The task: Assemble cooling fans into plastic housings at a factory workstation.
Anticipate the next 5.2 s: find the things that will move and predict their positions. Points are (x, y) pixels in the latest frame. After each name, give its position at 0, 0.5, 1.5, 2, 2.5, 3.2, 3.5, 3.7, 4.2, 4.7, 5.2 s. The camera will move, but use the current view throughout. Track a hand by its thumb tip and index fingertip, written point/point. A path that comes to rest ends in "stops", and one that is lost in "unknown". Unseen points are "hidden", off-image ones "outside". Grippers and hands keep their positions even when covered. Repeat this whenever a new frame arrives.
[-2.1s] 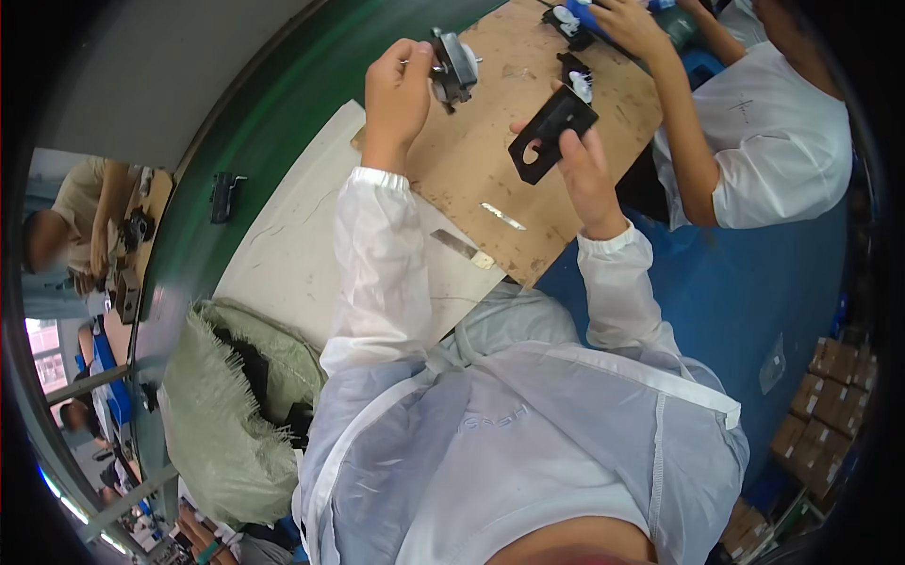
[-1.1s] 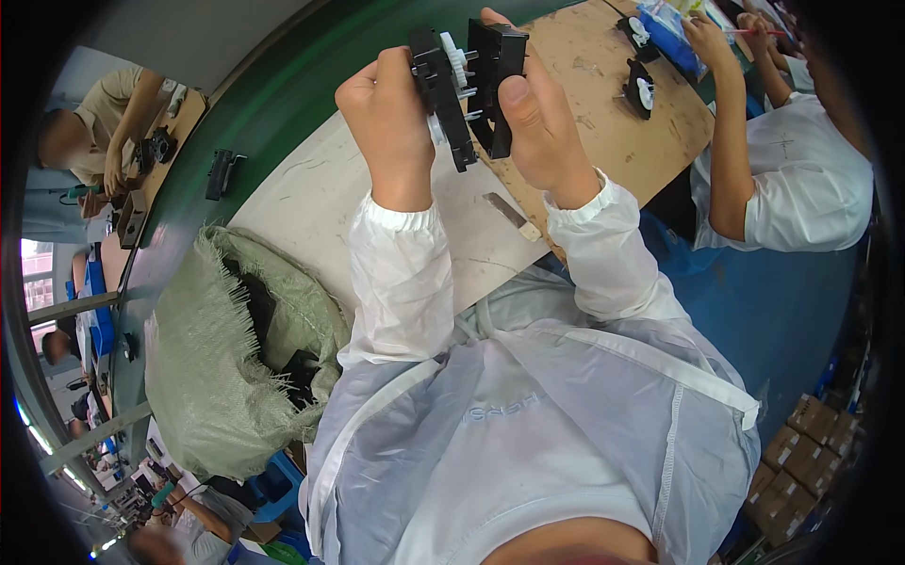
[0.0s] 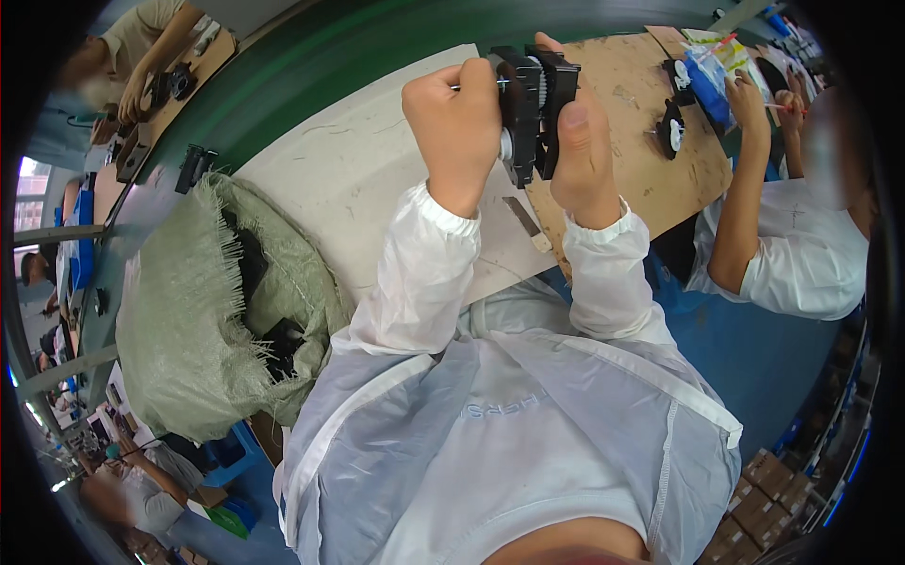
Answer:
black gear mechanism with white gears: (519, 113) (488, 96) (380, 36) (399, 59) stops
black plastic housing cover: (554, 110) (520, 92) (386, 27) (393, 50) stops
black gear mechanism with white gears: (670, 129) (670, 129) (670, 129) (670, 129) (670, 129) (671, 134) (660, 129) (618, 119) (513, 116) (493, 111) (484, 119)
black plastic housing cover: hidden hidden hidden (358, 187) (713, 233) (714, 216) (707, 197) (666, 153) (572, 115) (539, 112) (520, 113)
left hand: (479, 71)/(481, 108) (470, 80)/(469, 67) (312, 264)/(294, 243) (340, 216)/(341, 187) (640, 127)/(636, 121) (648, 144)/(639, 141) (622, 102)/(614, 107) (541, 61)/(551, 85) (449, 53)/(471, 74) (447, 57)/(466, 78) (446, 74)/(465, 100)
right hand: (569, 98)/(531, 50) (532, 78)/(527, 37) (382, 7)/(382, 15) (363, 145)/(353, 179) (716, 242)/(689, 204) (721, 226)/(698, 187) (708, 204)/(685, 171) (653, 152)/(629, 120) (555, 118)/(537, 77) (545, 116)/(525, 75) (535, 115)/(512, 77)

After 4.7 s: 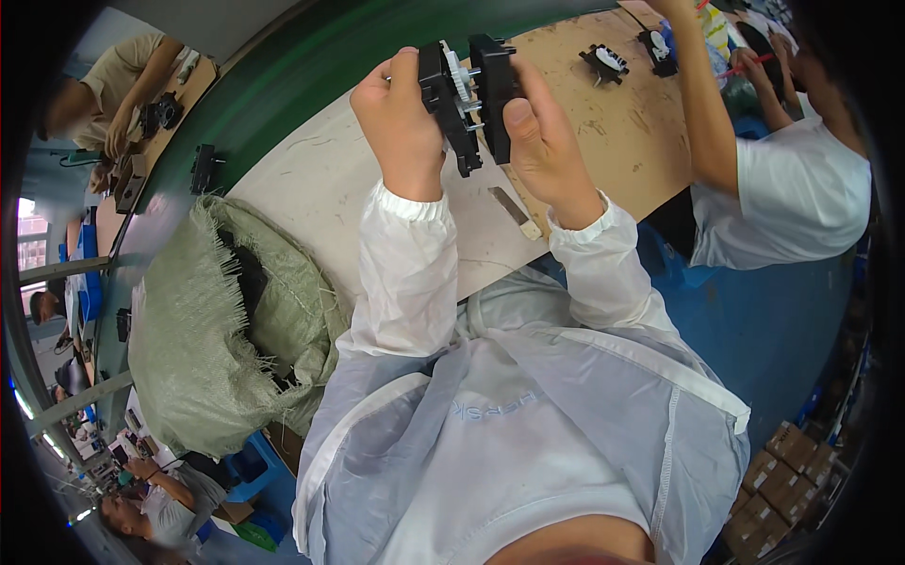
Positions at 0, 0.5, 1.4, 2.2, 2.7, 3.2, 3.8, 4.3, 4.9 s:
black gear mechanism with white gears: (450, 102) (446, 111) (375, 103) (362, 56) (247, 133) (146, 249) stops
black plastic housing cover: (493, 96) (483, 98) (424, 74) (372, 42) (249, 121) (141, 247) stops
black gear mechanism with white gears: (604, 64) (604, 64) (604, 64) (604, 64) (604, 64) (604, 64) (599, 58) (512, 75) (457, 84)
black plastic housing cover: hidden hidden hidden hidden (235, 259) (486, 138) (685, 201) (566, 100) (487, 78)
left hand: (409, 56)/(431, 74) (412, 73)/(435, 96) (396, 98)/(392, 77) (292, 269)/(275, 262) (241, 290)/(232, 283) (447, 109)/(454, 79) (587, 77)/(574, 70) (463, 46)/(463, 47) (393, 52)/(400, 51)
right hand: (508, 100)/(489, 63) (501, 101)/(478, 67) (445, 51)/(411, 50) (376, 7)/(352, 22) (361, 63)/(344, 56) (507, 118)/(451, 135) (716, 208)/(682, 177) (595, 94)/(563, 73) (516, 72)/(486, 44)

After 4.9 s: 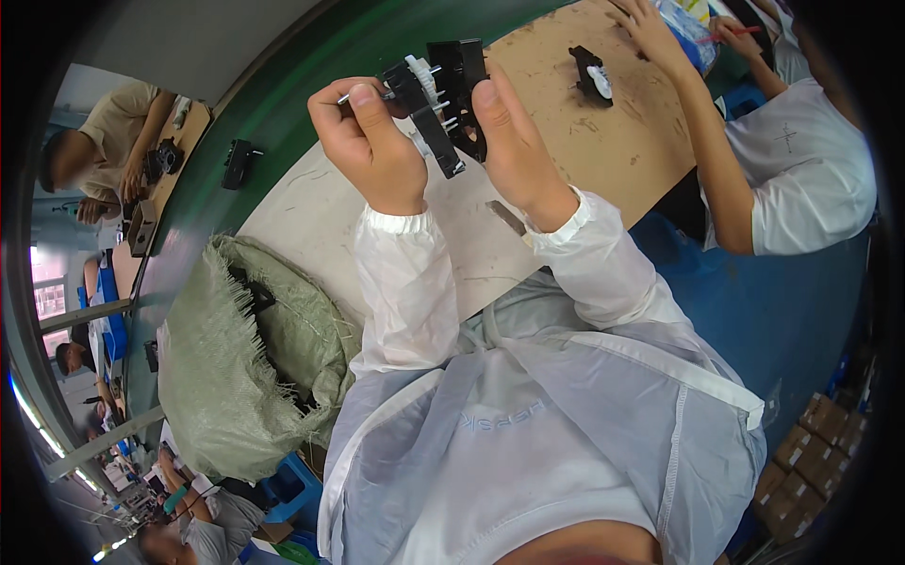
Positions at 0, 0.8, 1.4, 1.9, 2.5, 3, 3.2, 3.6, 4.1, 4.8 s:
black gear mechanism with white gears: (424, 110) (409, 116) (407, 120) (402, 130) (382, 122) (378, 31) (372, 38) (347, 72) stops
black plastic housing cover: (461, 93) (439, 95) (434, 102) (423, 111) (408, 120) (382, 22) (375, 30) (344, 68) stops
black plastic housing cover: hidden hidden hidden hidden hidden hidden (258, 277) (285, 235) (578, 167) (670, 164)
left hand: (358, 88)/(367, 84) (361, 100)/(363, 99) (370, 103)/(368, 108) (365, 111)/(363, 117) (376, 123)/(356, 103) (288, 315)/(265, 293) (264, 301)/(251, 283) (257, 246)/(244, 239) (574, 124)/(578, 106) (570, 82)/(568, 87)
right hand: (482, 86)/(454, 60) (455, 83)/(421, 87) (457, 80)/(418, 106) (445, 95)/(409, 114) (432, 81)/(400, 72) (360, 21)/(371, 8) (339, 50)/(347, 25) (349, 173)/(331, 160) (602, 122)/(541, 143) (693, 163)/(659, 125)

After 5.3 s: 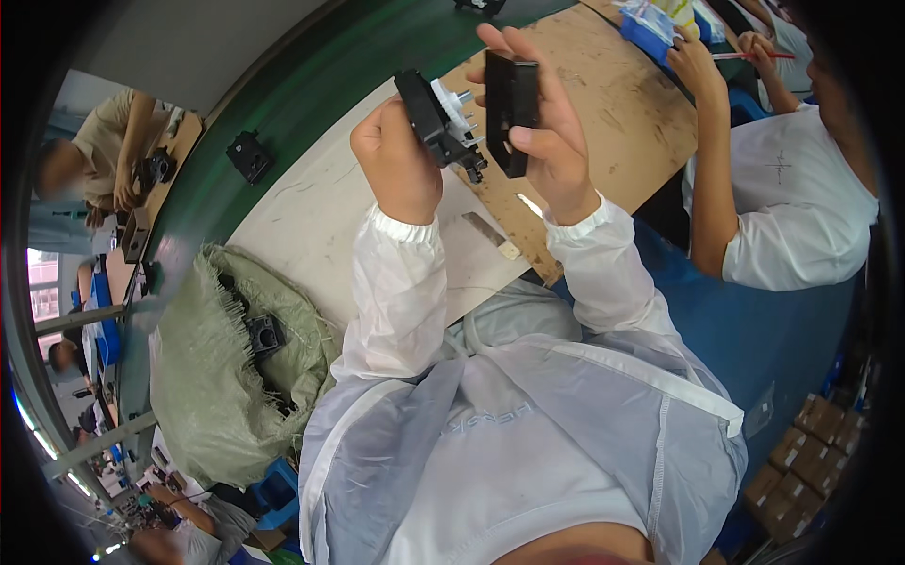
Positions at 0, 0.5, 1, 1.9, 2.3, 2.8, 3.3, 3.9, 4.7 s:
black gear mechanism with white gears: (438, 123) (396, 144) (398, 144) (414, 135) (409, 133) (377, 147) (347, 171) (314, 193) (304, 100)
black plastic housing cover: (511, 110) (434, 130) (424, 132) (438, 124) (426, 125) (396, 137) (369, 161) (325, 183) (298, 97)
left hand: (395, 104)/(423, 114) (354, 123)/(387, 128) (354, 123)/(386, 124) (370, 122)/(394, 127) (377, 121)/(385, 120) (418, 168)/(357, 122) (393, 202)/(349, 145) (330, 208)/(304, 185) (406, 235)/(402, 221)
right hand: (522, 129)/(505, 32) (448, 155)/(412, 44) (438, 159)/(403, 49) (444, 96)/(404, 61) (424, 98)/(400, 63) (411, 106)/(379, 79) (391, 102)/(372, 74) (329, 130)/(322, 136) (384, 158)/(371, 189)

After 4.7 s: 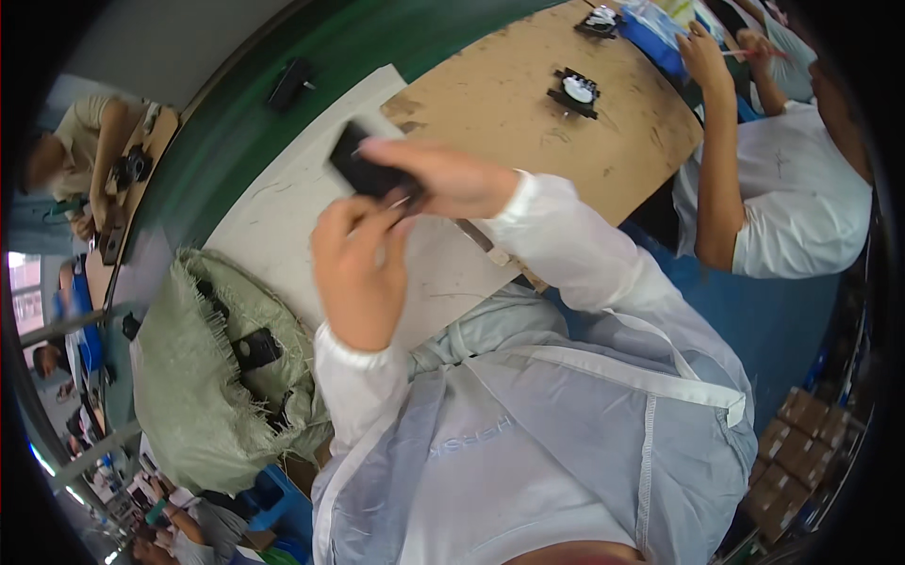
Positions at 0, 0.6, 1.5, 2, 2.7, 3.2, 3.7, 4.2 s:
black gear mechanism with white gears: (574, 92) (574, 85) (386, 135) (387, 125) (382, 144) (389, 155) (372, 145) (334, 167)
black plastic housing cover: (375, 167) (666, 159) (431, 115) (431, 108) (418, 128) (419, 139) (406, 128) (372, 153)
left hand: (401, 229)/(397, 214) (564, 106)/(551, 105) (333, 108)/(353, 105) (342, 98)/(354, 98) (343, 123)/(352, 119) (348, 132)/(355, 130) (358, 141)/(352, 121) (378, 203)/(332, 152)
right hand: (377, 147)/(361, 181) (695, 174)/(669, 132) (437, 102)/(407, 110) (438, 88)/(413, 116) (414, 111)/(405, 147) (412, 129)/(397, 145) (398, 128)/(389, 107) (388, 99)/(357, 89)

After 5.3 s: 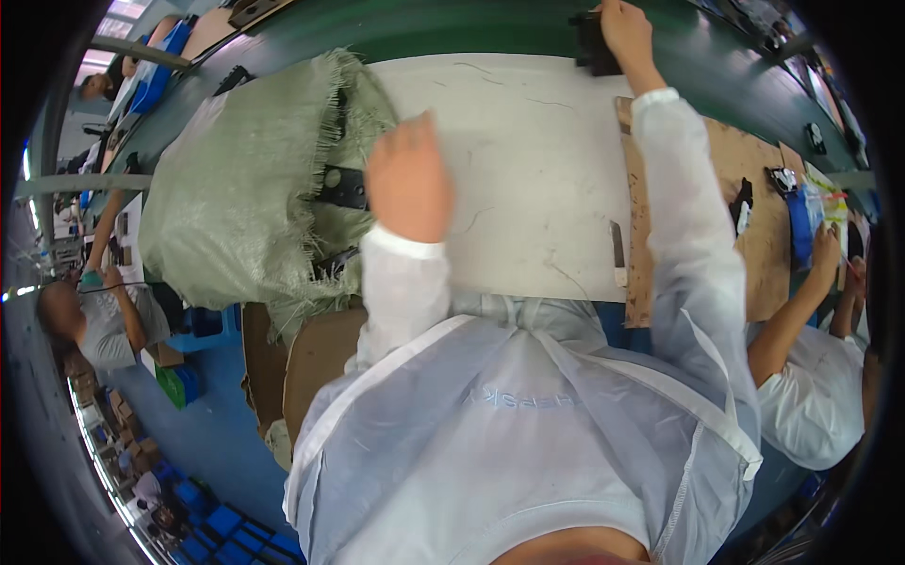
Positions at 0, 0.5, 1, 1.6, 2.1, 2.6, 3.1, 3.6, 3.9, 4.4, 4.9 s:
black gear mechanism with white gears: (591, 44) (682, 73) (682, 73) (682, 73) (682, 73) (682, 73) (682, 73) (682, 73) (682, 73) (682, 73) hidden
black plastic housing cover: (602, 42) (685, 69) (685, 69) (685, 69) (685, 69) (685, 69) (685, 69) (685, 69) (685, 69) (685, 69) hidden
black gear mechanism with white gears: (742, 206) (742, 206) (736, 211) (716, 183) (678, 162) (670, 157) (663, 160) (672, 139) (638, 127) (626, 49) (614, 50)
black plastic housing cover: (344, 186) (456, 158) (759, 310) (756, 224) (713, 183) (710, 180) (688, 176) (690, 156) (664, 148) (639, 47) (613, 42)
left hand: (448, 154)/(445, 118) (454, 199)/(446, 139) (711, 206)/(713, 195) (697, 121)/(697, 142) (645, 83)/(657, 111) (639, 82)/(649, 109) (637, 95)/(646, 118) (656, 104)/(659, 100) (646, 165)/(637, 109) (529, 158)/(515, 106) (324, 293)/(315, 286)
right hand: (624, 10)/(615, 24) (517, 172)/(505, 102) (792, 346)/(781, 265) (779, 214)/(755, 166) (740, 152)/(696, 103) (748, 151)/(696, 99) (720, 130)/(667, 98) (722, 128)/(693, 94) (717, 126)/(692, 89) (655, 43)/(642, 33) (342, 208)/(328, 181)

